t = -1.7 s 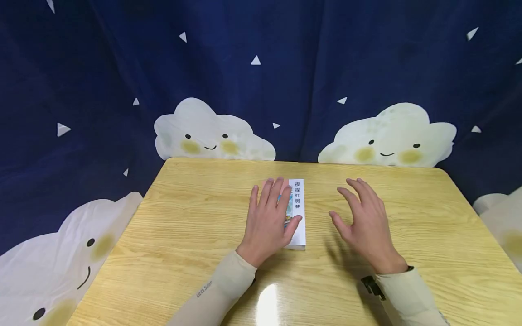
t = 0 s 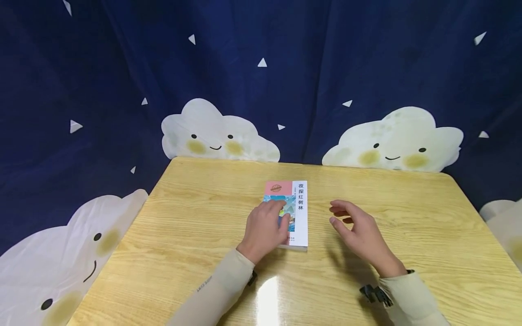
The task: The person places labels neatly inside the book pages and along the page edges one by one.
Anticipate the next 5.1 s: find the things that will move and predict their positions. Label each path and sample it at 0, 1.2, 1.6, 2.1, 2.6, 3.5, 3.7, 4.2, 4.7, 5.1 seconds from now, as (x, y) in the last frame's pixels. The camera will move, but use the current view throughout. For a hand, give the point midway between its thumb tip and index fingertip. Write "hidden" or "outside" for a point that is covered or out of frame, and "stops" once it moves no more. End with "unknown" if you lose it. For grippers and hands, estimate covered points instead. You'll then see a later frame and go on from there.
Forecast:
left hand: (290, 209) (302, 220) (302, 215) (305, 215) (306, 223) (311, 219) (310, 220) (306, 219) stops
right hand: (332, 211) (335, 216) (335, 217) (337, 218) stops

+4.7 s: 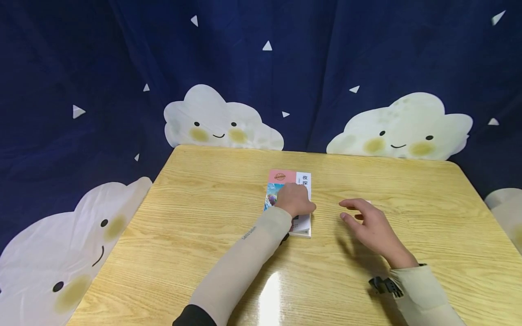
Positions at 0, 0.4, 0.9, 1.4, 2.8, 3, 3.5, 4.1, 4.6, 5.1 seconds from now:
paperback book with pink and white cover: (288, 201) (289, 202) (289, 201) (289, 201) (303, 204) (311, 205) (310, 205) (300, 202) stops
left hand: (307, 206) (307, 206) (301, 201) (301, 200) (300, 182) (302, 186) (292, 185) (270, 193) (272, 183) (285, 205)
right hand: (342, 208) (343, 209) (345, 208) (345, 208) (333, 209) (331, 210) (325, 211) (305, 212) (298, 213) (295, 213)

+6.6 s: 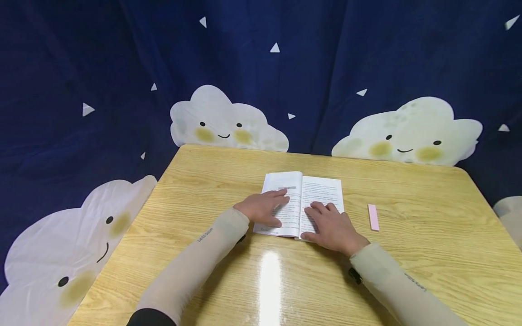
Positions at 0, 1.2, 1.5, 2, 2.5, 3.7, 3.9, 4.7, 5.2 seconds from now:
right hand: (306, 222) (308, 223) (322, 217) (368, 207) (377, 213) (374, 223) (374, 222) (374, 224) (375, 218)

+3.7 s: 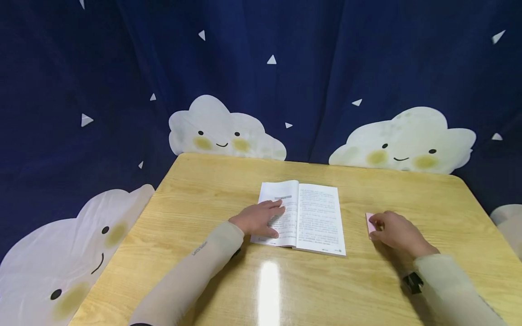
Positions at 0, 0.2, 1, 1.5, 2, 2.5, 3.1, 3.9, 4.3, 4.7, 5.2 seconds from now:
right hand: (372, 231) (372, 230) (372, 232) (372, 225) (372, 226) (376, 226) (375, 230) (377, 230) (383, 229) (389, 225) (382, 223)

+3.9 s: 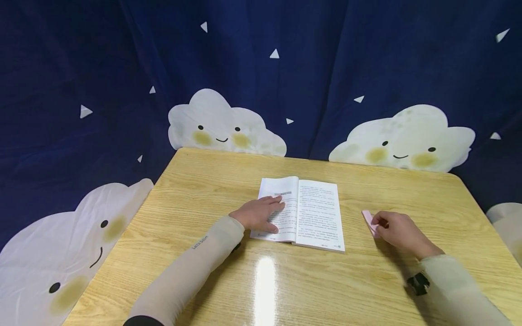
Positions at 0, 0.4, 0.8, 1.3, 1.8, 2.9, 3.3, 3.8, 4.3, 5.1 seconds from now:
right hand: (376, 227) (382, 226) (387, 222) (381, 220) (379, 222) (378, 223) (379, 223) (380, 223) (381, 223) (376, 222)

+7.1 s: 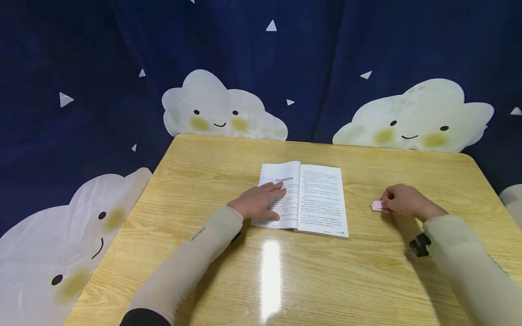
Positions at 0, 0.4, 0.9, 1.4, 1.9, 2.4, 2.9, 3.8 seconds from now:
single pink sticky label: (380, 204) (381, 203) (384, 198) (373, 187) (356, 182) (345, 181) stops
right hand: (384, 204) (384, 205) (386, 200) (375, 189) (358, 183) (347, 181) stops

